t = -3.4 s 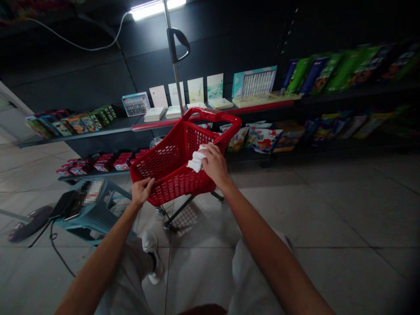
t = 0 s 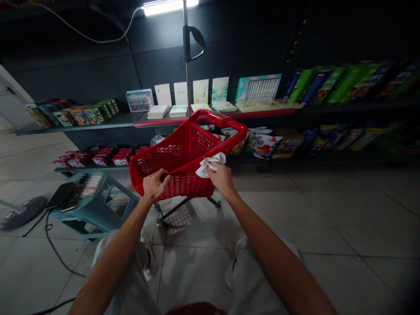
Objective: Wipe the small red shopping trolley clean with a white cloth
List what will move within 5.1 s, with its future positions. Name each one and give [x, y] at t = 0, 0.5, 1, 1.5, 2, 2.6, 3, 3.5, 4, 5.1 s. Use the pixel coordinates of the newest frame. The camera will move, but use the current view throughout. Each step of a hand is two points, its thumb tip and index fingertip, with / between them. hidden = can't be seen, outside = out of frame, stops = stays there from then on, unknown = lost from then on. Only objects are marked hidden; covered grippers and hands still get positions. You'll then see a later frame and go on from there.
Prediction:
white cloth: [210, 164] [211, 162] [232, 151] [234, 158] [228, 158] [233, 161] [221, 144] [213, 152] [221, 149] [209, 157]
left hand: [169, 176]/[167, 175] [169, 176]/[167, 175] [167, 176]/[165, 175] [165, 176]/[163, 176] [163, 175]/[161, 176] [161, 171]/[159, 175] [176, 176]/[174, 169] [170, 173]/[168, 171] [161, 171]/[162, 171] [176, 181]/[163, 161]
right hand: [208, 168]/[206, 164] [214, 162]/[213, 158] [242, 149]/[244, 144] [232, 160]/[238, 156] [230, 155]/[229, 152] [232, 161]/[232, 159] [224, 156]/[221, 145] [215, 158]/[207, 151] [228, 152]/[224, 145] [217, 157]/[214, 156]

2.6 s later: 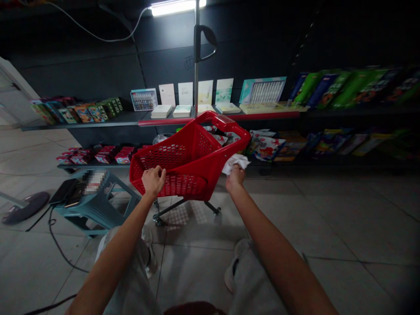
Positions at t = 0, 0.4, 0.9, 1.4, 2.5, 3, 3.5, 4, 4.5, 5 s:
small red shopping trolley: [184, 162] [184, 162] [182, 164] [178, 165] [180, 161] [179, 158] [178, 158] [179, 160] [175, 157] [173, 158]
white cloth: [236, 163] [225, 146] [217, 153] [225, 150] [213, 157] [182, 168] [177, 174] [209, 142] [214, 138] [153, 155]
left hand: [164, 170]/[162, 174] [179, 176]/[177, 169] [173, 173]/[171, 170] [164, 171]/[165, 171] [179, 180]/[167, 160] [195, 183]/[185, 164] unknown
right hand: [235, 163]/[234, 161] [228, 157]/[225, 146] [219, 159]/[211, 152] [232, 153]/[228, 146] [222, 158]/[218, 157] [192, 172]/[187, 167] [186, 175]/[180, 170] [219, 146]/[214, 142] [219, 138]/[216, 136] [159, 153]/[155, 151]

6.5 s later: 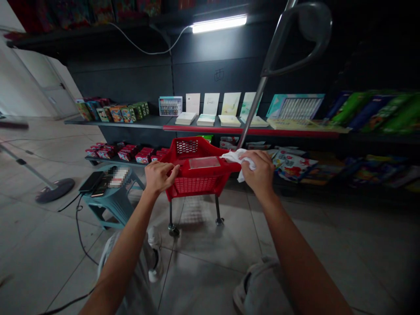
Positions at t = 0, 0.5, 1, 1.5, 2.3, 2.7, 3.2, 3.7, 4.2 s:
white cloth: [237, 160] [234, 162] [218, 173] [213, 181] [200, 173] [206, 171] [229, 132] [173, 147] [179, 156]
left hand: [177, 167]/[172, 175] [165, 161]/[163, 170] [164, 159]/[163, 149] [199, 174]/[199, 176] [178, 165]/[184, 165] [191, 171]/[191, 167] [185, 168]/[186, 163] [177, 168]/[174, 162] [170, 167]/[170, 160]
right hand: [246, 161]/[239, 160] [244, 165]/[237, 165] [227, 176]/[222, 173] [213, 187]/[208, 175] [210, 186]/[204, 174] [216, 178]/[212, 165] [234, 137]/[239, 130] [181, 145]/[179, 144] [186, 166]/[178, 160]

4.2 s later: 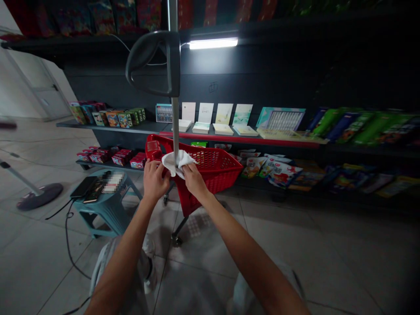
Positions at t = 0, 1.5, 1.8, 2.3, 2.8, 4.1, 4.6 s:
white cloth: [177, 162] [225, 176] [194, 182] [189, 170] [185, 174] stops
left hand: [168, 173]/[169, 166] [155, 168]/[154, 164] [154, 167]/[154, 163] [154, 167]/[154, 163] [141, 178]/[138, 165] [98, 201]/[94, 198] [99, 201]/[88, 197]
right hand: [184, 172]/[177, 166] [212, 184]/[218, 173] [186, 190]/[189, 184] [189, 174]/[191, 171] [185, 173]/[186, 166] stops

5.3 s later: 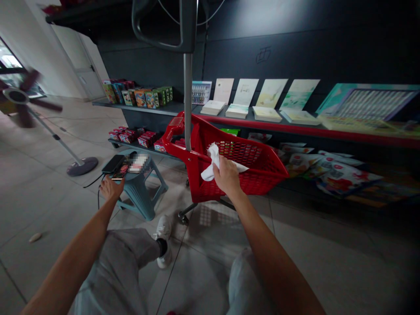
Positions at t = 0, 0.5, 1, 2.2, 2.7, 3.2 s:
white cloth: [215, 164] [214, 164] [219, 168] [278, 182] [216, 183] [209, 173]
left hand: [124, 179]/[108, 176] [160, 167]/[154, 155] [204, 168]/[208, 157] [190, 165]/[189, 161] [194, 170]/[190, 164] [201, 180]/[188, 165]
right hand: [215, 164]/[216, 158] [214, 167]/[215, 158] [221, 172]/[220, 163] [280, 184]/[288, 180] [214, 185]/[218, 180] [202, 180]/[203, 176]

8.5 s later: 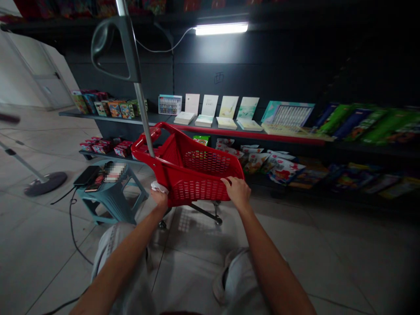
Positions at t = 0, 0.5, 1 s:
right hand: [223, 179]/[227, 180] [218, 178]/[222, 181] [202, 180]/[202, 181]

